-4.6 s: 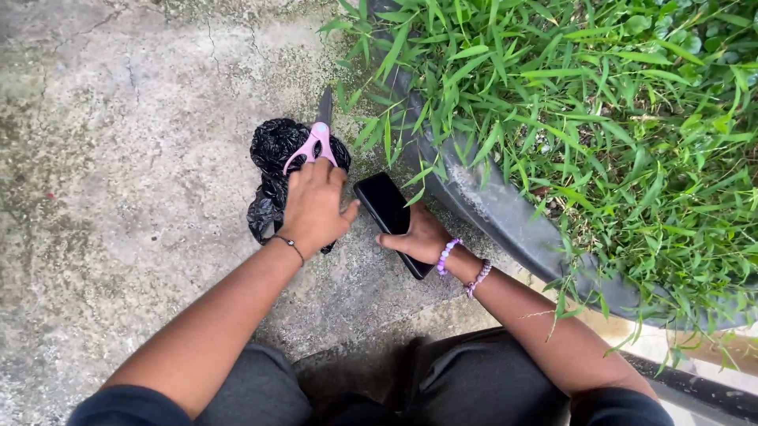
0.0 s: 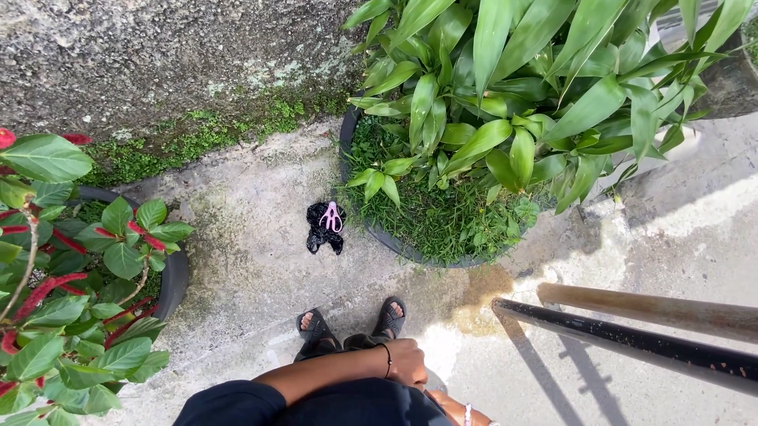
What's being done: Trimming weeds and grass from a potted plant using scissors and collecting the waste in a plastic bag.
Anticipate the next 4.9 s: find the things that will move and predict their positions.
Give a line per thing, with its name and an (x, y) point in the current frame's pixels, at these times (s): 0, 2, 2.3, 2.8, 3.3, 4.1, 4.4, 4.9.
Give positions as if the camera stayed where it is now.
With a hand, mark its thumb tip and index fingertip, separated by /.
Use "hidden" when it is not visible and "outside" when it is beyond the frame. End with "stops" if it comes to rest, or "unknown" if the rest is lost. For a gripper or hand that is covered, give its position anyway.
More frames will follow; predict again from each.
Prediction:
left hand: (420, 387)/(407, 383) (400, 390)/(393, 392) (389, 328)/(398, 326) (320, 254)/(312, 236) (304, 235)/(304, 230) (303, 224)/(298, 224) (314, 223)/(311, 219) (295, 210)/(299, 209)

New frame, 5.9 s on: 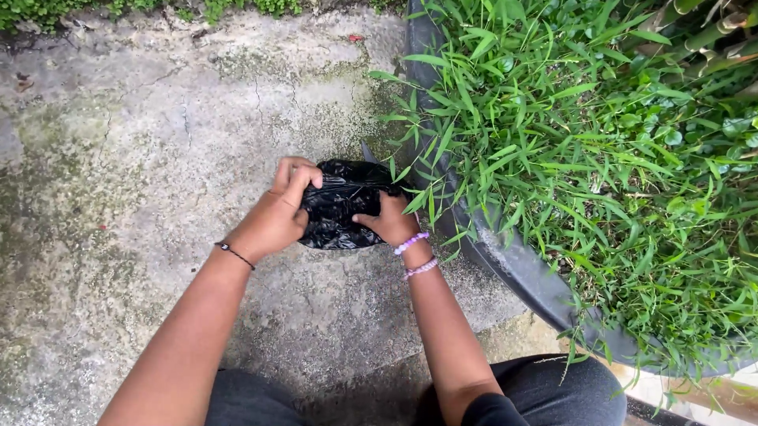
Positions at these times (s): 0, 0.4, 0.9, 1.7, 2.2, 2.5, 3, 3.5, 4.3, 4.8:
pink-handled scissors: (372, 160) (384, 190) (296, 289) hidden hidden hidden outside outside (376, 104) outside
black plastic bag: (343, 205) (283, 154) outside hidden hidden hidden outside outside (341, 75) (373, 25)
left hand: (299, 214)/(316, 189) (248, 213)/(264, 174) outside unknown
right hand: (357, 218)/(376, 199) (379, 230)/(400, 212) (316, 345)/(318, 357) unknown

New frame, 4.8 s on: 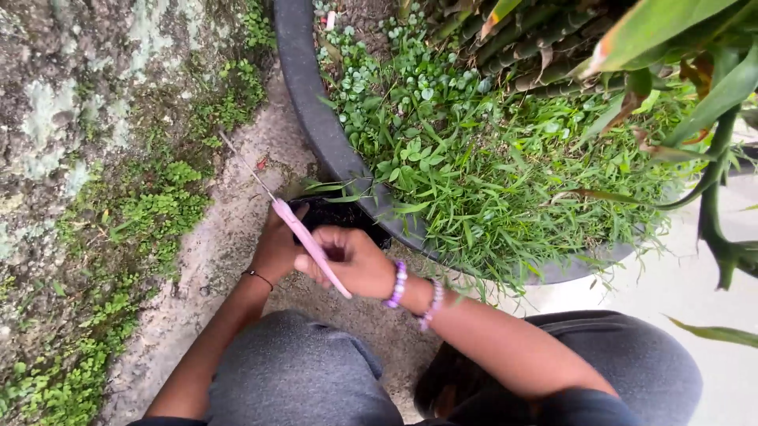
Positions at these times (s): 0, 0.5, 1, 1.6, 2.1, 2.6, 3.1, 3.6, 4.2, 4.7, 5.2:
pink-handled scissors: (291, 220) (442, 168) (435, 163) (441, 172) (431, 170) (450, 148) (498, 139) (480, 129) (448, 161) (443, 164) (490, 162)
black plastic bag: (335, 219) (337, 240) stops
bunch of thin grass sprigs: hidden hidden (338, 92) (344, 87) (342, 84) (306, 60) (366, 117) (364, 114) (349, 76) (313, 51) (331, 231)
left hand: (318, 243)/(306, 202) (328, 139)/(327, 124) (346, 111)/(350, 107) (359, 108)/(366, 115) (364, 107)/(367, 104) (333, 90)/(340, 85) (363, 112)/(369, 109) (370, 124)/(373, 121) (366, 92)/(361, 108) (343, 72)/(344, 85) (310, 242)/(317, 252)
right hand: (304, 263)/(311, 262) (446, 221)/(475, 203) (443, 207)/(471, 178) (456, 205)/(476, 190) (449, 203)/(467, 183) (458, 189)/(488, 180) (502, 183)/(527, 186) (481, 177)/(514, 175) (466, 198)/(477, 176) (463, 197)/(483, 186) (498, 216)/(539, 198)

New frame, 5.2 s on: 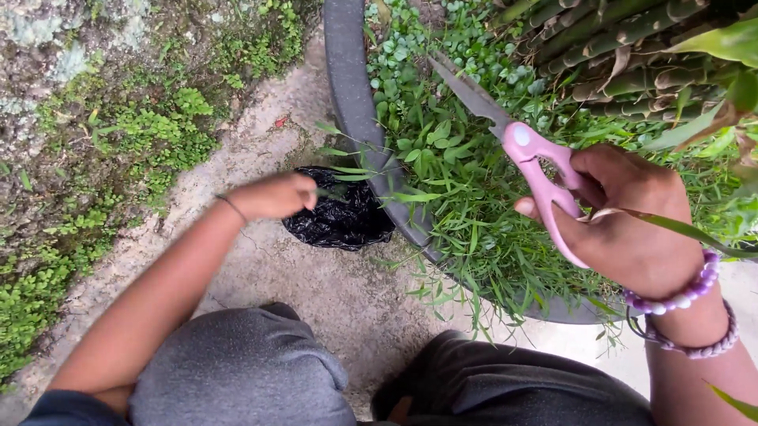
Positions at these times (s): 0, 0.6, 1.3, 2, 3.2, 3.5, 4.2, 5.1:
pink-handled scissors: (525, 143) (533, 131) (478, 103) (457, 110) (590, 182) (621, 240) (589, 188) (522, 108)
small green weed sprig: hidden hidden (383, 63) (384, 55) (331, 163) hidden hidden hidden
left hand: (306, 200)/(310, 213) (331, 164)/(334, 139) (381, 54)/(382, 60) (382, 41)/(385, 50) (320, 170)/(308, 180) (448, 163)/(468, 93) (510, 146)/(511, 115) (437, 64)/(442, 10)
right hand: (518, 207)/(572, 198) (523, 197)/(567, 169) (490, 139)/(515, 141) (474, 144)/(497, 147) (584, 236)/(622, 191) (625, 289)/(659, 269) (581, 230)/(633, 199) (532, 148)/(558, 121)

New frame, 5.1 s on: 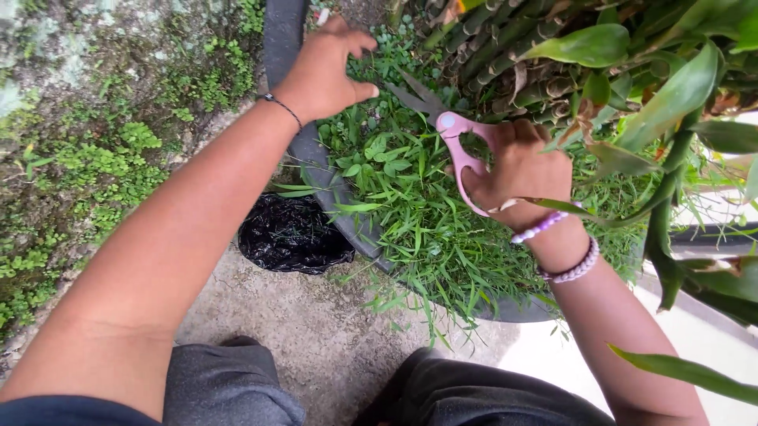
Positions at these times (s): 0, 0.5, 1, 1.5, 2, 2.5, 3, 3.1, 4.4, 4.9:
pink-handled scissors: (452, 125) (427, 133) (447, 123) (457, 112) (426, 100) (424, 101) (449, 142) (438, 149) (405, 130) (379, 119)
bunch of small weed sprigs: hidden (370, 55) (361, 36) (391, 52) (383, 45) (370, 27) (264, 177) (276, 214) hidden hidden
left hand: (377, 92)/(376, 45) (379, 70)/(342, 78) (372, 53)/(367, 63) (397, 65)/(386, 67) (387, 46)/(367, 55) (377, 34)/(362, 49) (259, 189)/(253, 190) (270, 225)/(266, 224) (332, 88)/(334, 83) (331, 88)/(334, 82)
right hand: (465, 159)/(485, 135) (447, 159)/(465, 149) (445, 151)/(483, 131) (462, 143)/(502, 110) (428, 138)/(473, 112) (438, 131)/(470, 116) (451, 183)/(496, 161) (443, 188)/(484, 162) (423, 160)/(449, 132) (410, 155)/(424, 128)

